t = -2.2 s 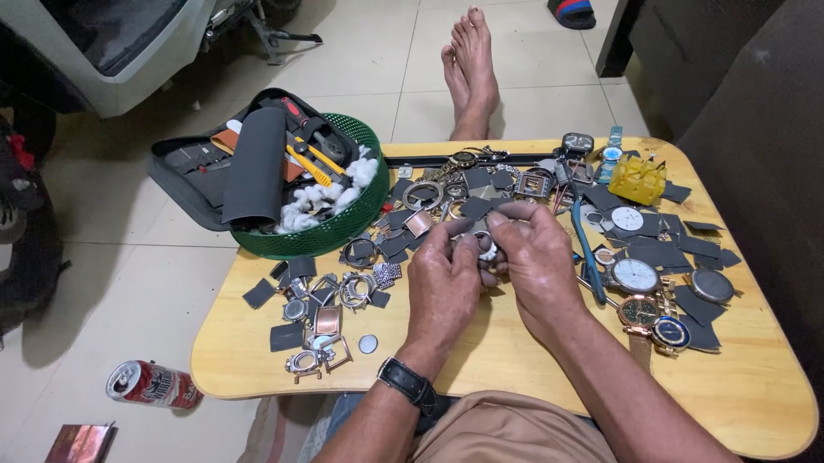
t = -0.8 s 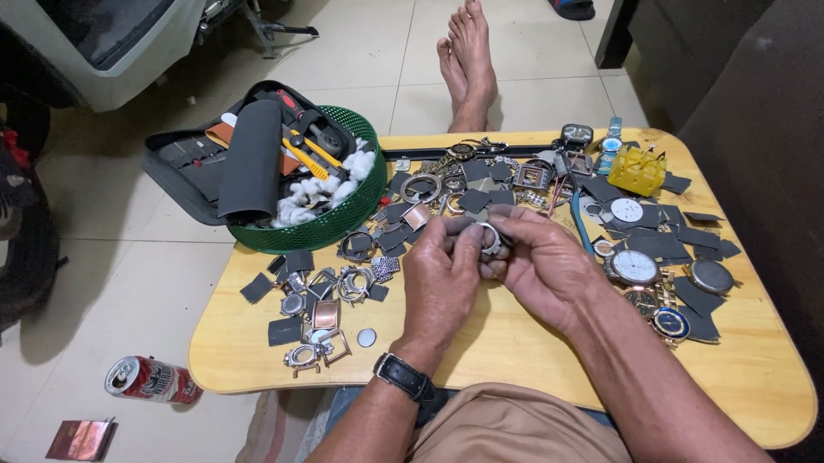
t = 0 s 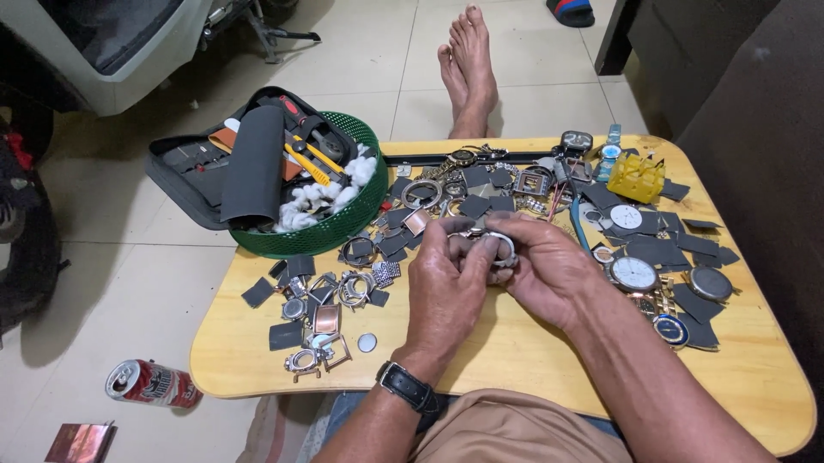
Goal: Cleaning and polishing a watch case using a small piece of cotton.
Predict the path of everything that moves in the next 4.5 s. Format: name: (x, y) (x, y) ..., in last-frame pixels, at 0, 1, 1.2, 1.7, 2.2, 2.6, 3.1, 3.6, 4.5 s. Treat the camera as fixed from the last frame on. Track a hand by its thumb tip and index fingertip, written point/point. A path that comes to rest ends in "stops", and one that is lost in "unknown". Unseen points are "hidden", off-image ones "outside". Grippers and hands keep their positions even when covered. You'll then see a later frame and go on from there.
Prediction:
silver round watch case: (497, 248) (480, 244) (479, 244) (473, 241) (476, 240) (489, 243) (471, 240) (482, 244) (483, 242)
left hand: (484, 240)/(470, 224) (468, 236)/(471, 231) (464, 234)/(467, 232) (459, 231)/(468, 230) (466, 232)/(465, 223) (480, 235)/(481, 231) (461, 231)/(464, 231) (466, 235)/(469, 239) (468, 233)/(479, 239)

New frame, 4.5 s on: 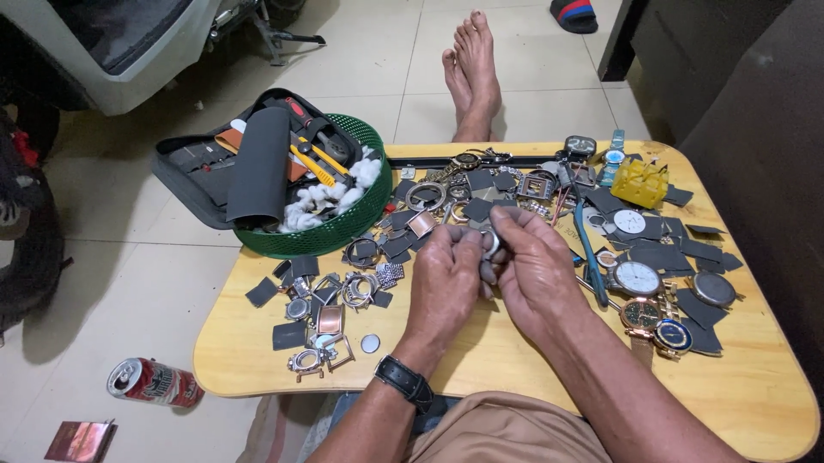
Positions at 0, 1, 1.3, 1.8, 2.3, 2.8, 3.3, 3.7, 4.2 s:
left hand: (473, 235)/(484, 242) (477, 236)/(487, 243) (477, 234)/(487, 239) (459, 231)/(473, 229) (455, 230)/(468, 231) (468, 234)/(477, 235) stops
right hand: (500, 210)/(501, 213) (499, 215)/(500, 212) (499, 218)/(500, 216) (485, 218)/(490, 212) (488, 222)/(494, 214) (487, 213)/(495, 215) (479, 224)/(479, 214) (490, 220)/(499, 209) (482, 224)/(491, 210)

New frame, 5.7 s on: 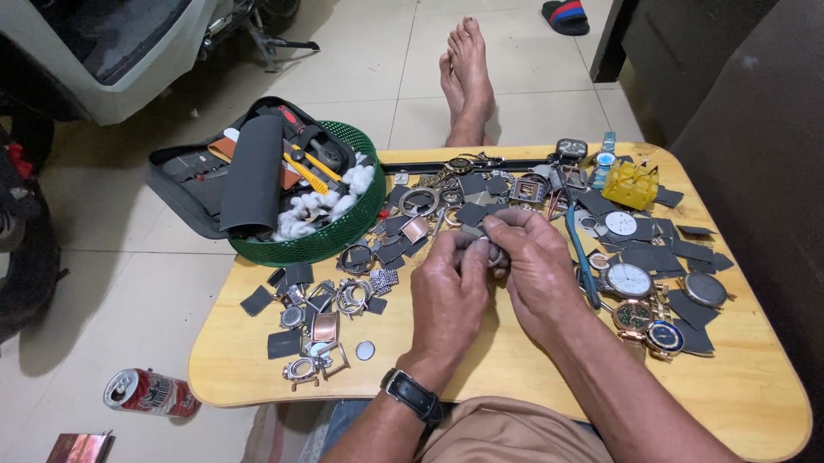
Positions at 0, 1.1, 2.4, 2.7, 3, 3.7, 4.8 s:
left hand: (476, 243)/(481, 243) (477, 254)/(483, 249) (481, 245)/(486, 249) (475, 242)/(481, 250) (477, 243)/(486, 250) (493, 248)/(491, 252) (477, 242)/(481, 248)
right hand: (488, 218)/(494, 212) (489, 223)/(502, 217) (497, 224)/(494, 219) (498, 223)/(499, 216) (496, 224)/(501, 217) (505, 228)/(501, 223) (497, 232)/(494, 223)

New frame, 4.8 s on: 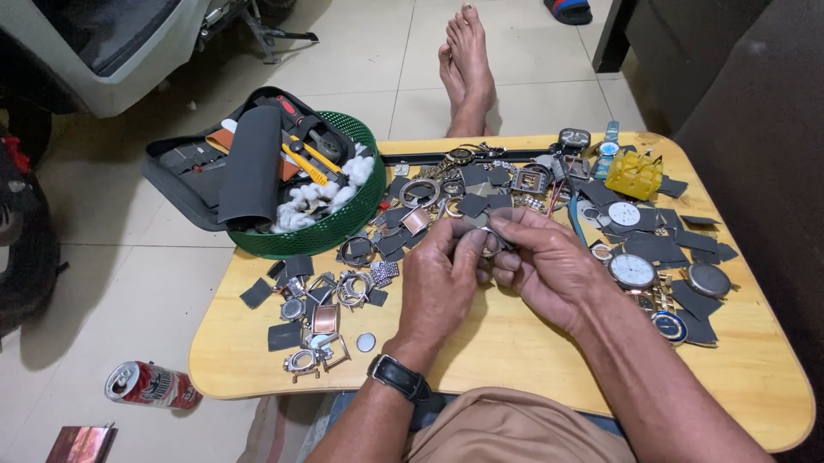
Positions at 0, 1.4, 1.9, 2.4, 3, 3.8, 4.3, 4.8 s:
silver round watch case: (488, 243) (470, 239) (482, 243) (475, 240) (464, 237) (483, 247) (471, 241) (472, 243)
small gray polishing piece: (491, 226) (474, 227) (477, 222) (476, 224) (472, 224) hidden hidden hidden
left hand: (477, 232)/(482, 237) (453, 231)/(463, 232) (469, 232)/(479, 229) (460, 230)/(471, 228) (447, 228)/(458, 224) (464, 237)/(474, 230) (456, 230)/(461, 224) (457, 233)/(465, 225)
right hand: (498, 221)/(495, 212) (480, 225)/(489, 205) (493, 214)/(495, 206) (482, 219)/(486, 212) (470, 222)/(482, 210) (484, 213)/(492, 204) (476, 221)/(476, 215) (481, 225)/(485, 219)

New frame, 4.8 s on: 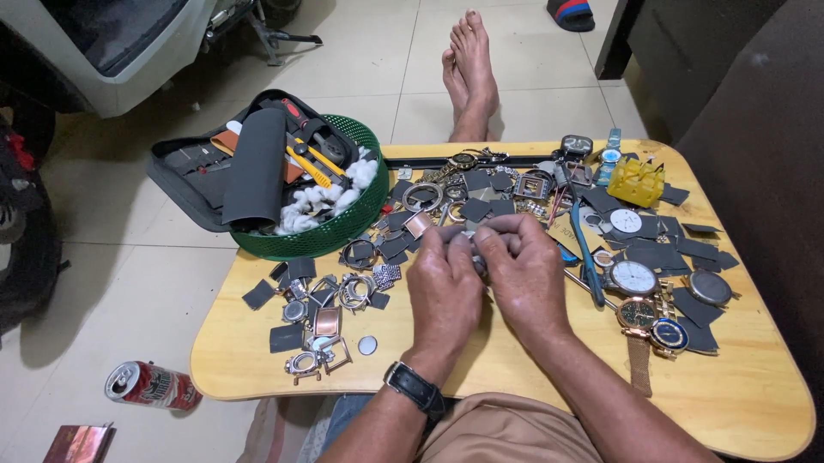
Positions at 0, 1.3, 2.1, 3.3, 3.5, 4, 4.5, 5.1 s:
right hand: (483, 232)/(486, 226) (483, 232)/(490, 224) (495, 225)/(502, 217) (493, 228)/(495, 227) (485, 233)/(488, 232) (479, 230)/(482, 230) (499, 219)/(504, 219) (484, 223)/(490, 226)

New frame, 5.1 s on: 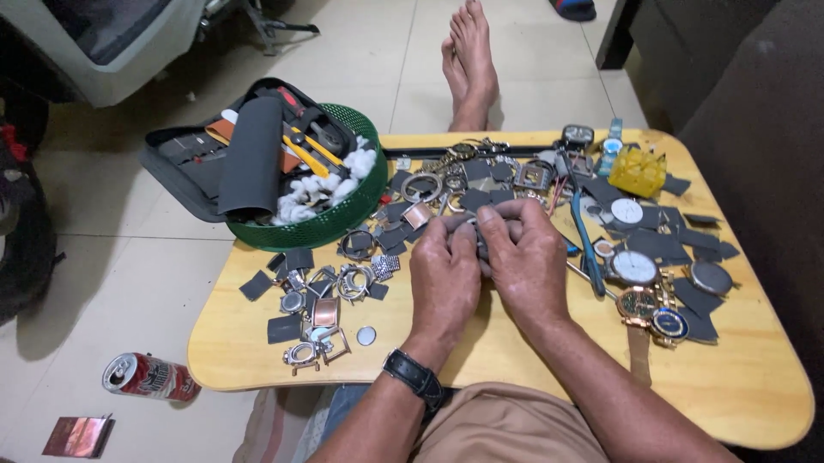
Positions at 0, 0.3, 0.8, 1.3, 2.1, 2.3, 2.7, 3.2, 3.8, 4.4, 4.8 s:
silver round watch case: (478, 235) (475, 236) (484, 242) (476, 233) (485, 238) (473, 231) (486, 243) (485, 237) (480, 239) (485, 240) (499, 246)
small gray polishing piece: hidden hidden hidden (477, 218) (478, 218) (481, 218) (479, 220) (491, 231) (481, 220) (483, 219) (491, 223)
left hand: (463, 230)/(475, 224) (461, 228)/(475, 225) (464, 234)/(478, 232) (464, 229)/(471, 226) (473, 235)/(475, 232) (462, 229)/(463, 224) (474, 234)/(477, 238) (467, 233)/(480, 230) (461, 235)/(474, 233) (465, 230)/(483, 234) (481, 239)/(493, 240)
right hand: (485, 213)/(492, 217) (480, 222)/(487, 218) (491, 212)/(499, 204) (489, 214)/(499, 202) (500, 211)/(506, 201) (491, 222)/(498, 208) (498, 218)/(499, 208) (498, 223)/(505, 208) (489, 226)/(500, 208) (496, 217)/(504, 207) (499, 216)/(501, 207)

